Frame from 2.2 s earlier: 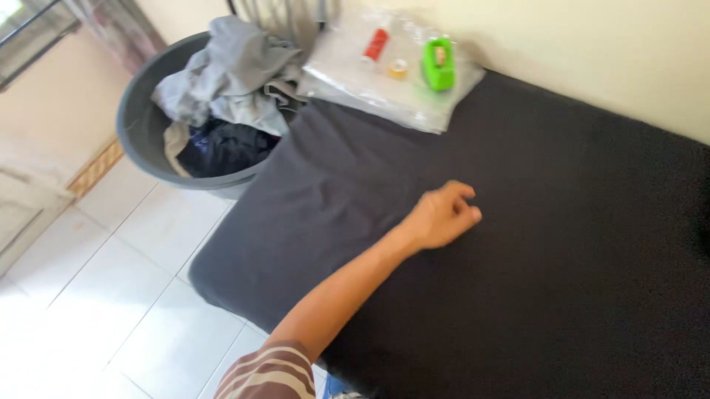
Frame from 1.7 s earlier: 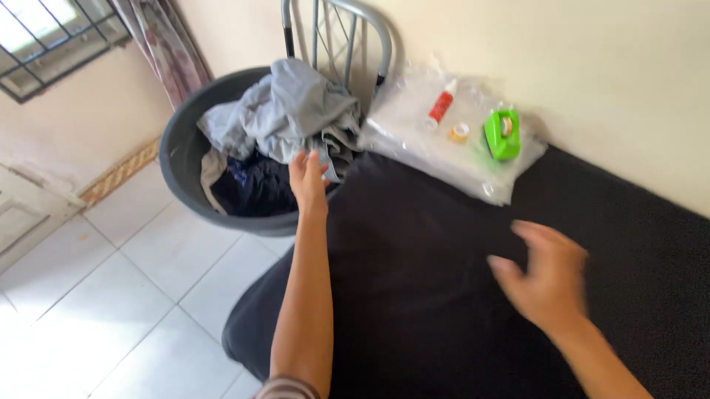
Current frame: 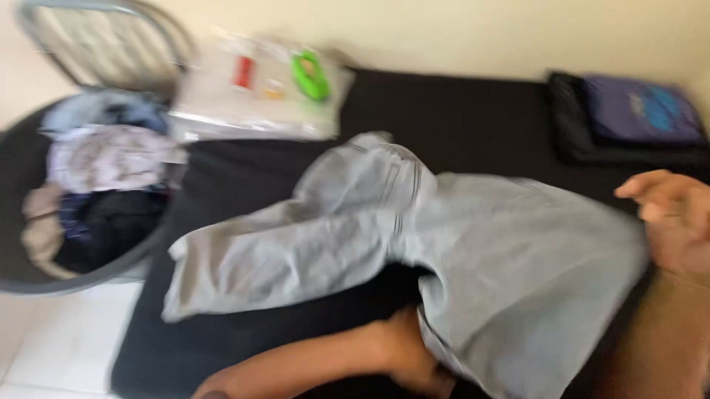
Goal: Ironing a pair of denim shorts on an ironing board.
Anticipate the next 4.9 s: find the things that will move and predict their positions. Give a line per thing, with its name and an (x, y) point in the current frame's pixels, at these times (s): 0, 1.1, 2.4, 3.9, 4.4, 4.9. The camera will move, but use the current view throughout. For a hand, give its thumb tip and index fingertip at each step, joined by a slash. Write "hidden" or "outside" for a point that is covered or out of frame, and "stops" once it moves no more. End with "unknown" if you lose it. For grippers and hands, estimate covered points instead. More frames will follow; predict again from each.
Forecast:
light grey denim shorts: (433, 244) (505, 102) (466, 202) (416, 245) (485, 280) (490, 190)
left hand: (436, 338)/(444, 306) (318, 113)/(300, 105) (408, 211)/(403, 191) (288, 166)/(302, 165) (392, 282)/(385, 281) (302, 165)/(305, 153)
right hand: outside/(691, 234) (687, 156)/outside (475, 269)/(471, 255) (524, 302)/(509, 269) (595, 327)/(600, 278) outside

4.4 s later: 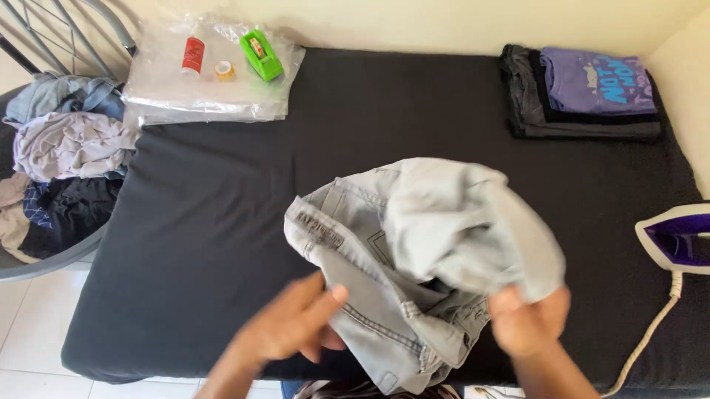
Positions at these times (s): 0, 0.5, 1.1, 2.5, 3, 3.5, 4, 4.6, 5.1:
light grey denim shorts: (422, 260) (422, 172) (411, 188) (400, 196) (420, 222) (427, 216) (476, 160) (461, 210) (452, 231)
left hand: (333, 271)/(332, 271) (232, 161)/(236, 148) (304, 179)/(285, 168) (457, 299)/(459, 278) (390, 222)/(388, 206) (217, 37)/(205, 15) (261, 43)/(262, 6) (414, 287)/(391, 263) (290, 165)/(283, 165)
right hand: (522, 294)/(525, 247) outside (481, 232)/(467, 218) (345, 200)/(349, 182) (368, 218)/(377, 200) (553, 99)/(568, 81) (691, 101)/outside (538, 330)/(578, 281) (685, 264)/(702, 264)

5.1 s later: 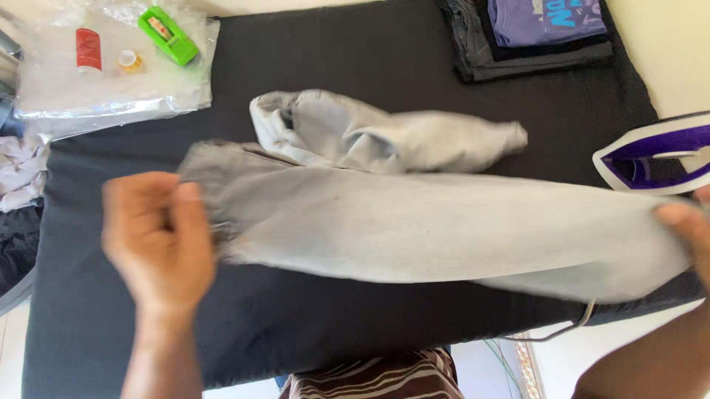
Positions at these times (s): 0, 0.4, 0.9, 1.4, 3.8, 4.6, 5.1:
light grey denim shorts: (410, 211) (369, 210) (357, 210) (324, 172) (353, 200) (337, 227) (333, 220)
left hand: (193, 186)/(184, 189) (192, 178)/(187, 169) (204, 242)/(192, 230) (44, 198)/(45, 189) (98, 327)/(99, 323) (239, 174)/(222, 131) (184, 199)/(188, 189)
right hand: (645, 204)/(660, 200) (519, 140)/(550, 110) (485, 169)/(486, 168) (601, 82)/(574, 56) unknown

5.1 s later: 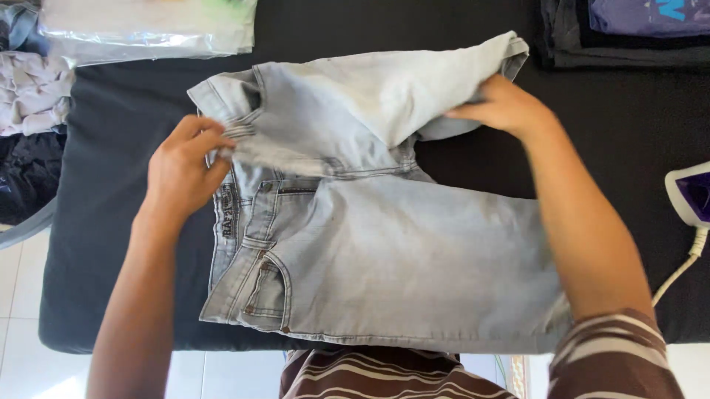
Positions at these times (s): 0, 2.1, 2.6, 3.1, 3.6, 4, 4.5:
light grey denim shorts: (377, 205) (416, 196) (392, 195) (399, 191) (404, 189) (400, 191) (407, 198)
left hand: (227, 158)/(232, 147) (145, 93)/(150, 109) (214, 149)/(204, 146) (264, 171)/(247, 162) (263, 153)/(237, 149) (255, 157)/(238, 167) (274, 147)/(249, 160)
right hand: (453, 112)/(460, 81) outside (525, 119)/(544, 101) (563, 112)/(584, 97) (591, 112)/(585, 106) (567, 137)/(557, 134) (564, 151)/(554, 142)

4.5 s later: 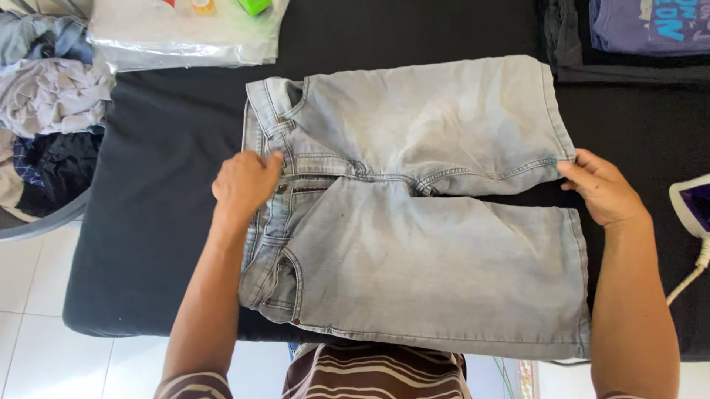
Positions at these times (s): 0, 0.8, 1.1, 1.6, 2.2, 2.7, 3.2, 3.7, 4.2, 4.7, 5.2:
light grey denim shorts: (410, 205) (392, 205) (393, 208) (388, 208) (397, 203) (397, 204) (391, 206) (393, 209) (392, 203) stops
left hand: (286, 153)/(263, 166) (247, 160)/(234, 168) (252, 165)/(229, 164) (243, 79)/(222, 95) (277, 65)/(256, 68) (314, 85)/(315, 90) (302, 91)/(300, 96) (256, 65)/(247, 53) (260, 89)/(226, 92) (260, 74)/(240, 60) (301, 98)/(292, 98)
right hand: (563, 163)/(554, 154) (550, 170)/(569, 179) (548, 162)/(566, 169) (527, 88)/(532, 94) (539, 93)/(550, 93) (545, 84)/(553, 81) (548, 89)/(550, 87) stops

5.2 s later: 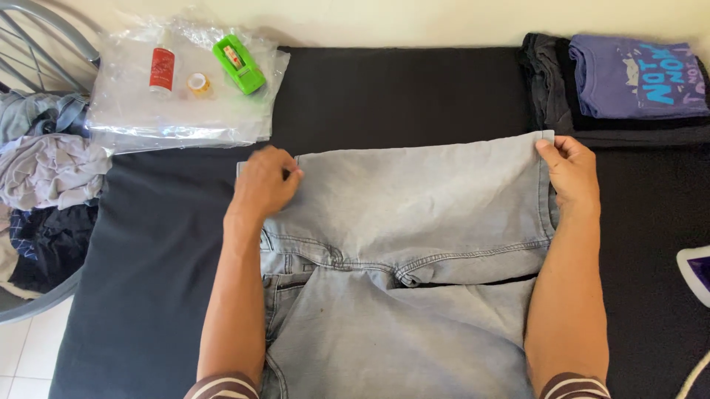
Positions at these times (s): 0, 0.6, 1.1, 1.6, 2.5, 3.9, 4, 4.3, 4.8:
light grey denim shorts: (399, 266) (395, 265) (400, 270) (402, 270) (412, 262) (418, 261) stops
left hand: (299, 174)/(290, 174) (259, 163)/(234, 171) (244, 156)/(230, 168) (244, 155)/(236, 166) (288, 157)/(299, 154) (327, 159)/(332, 156) (335, 159)/(341, 162) (317, 158)/(335, 150) (306, 162)/(324, 151)
right hand: (539, 141)/(540, 140) (535, 144)/(548, 138) (351, 183)/(341, 165) (309, 182)/(297, 177) (318, 162)/(316, 137) (374, 146)/(371, 120) (371, 148)/(366, 121) (311, 195)/(306, 148) (342, 142)/(346, 121)

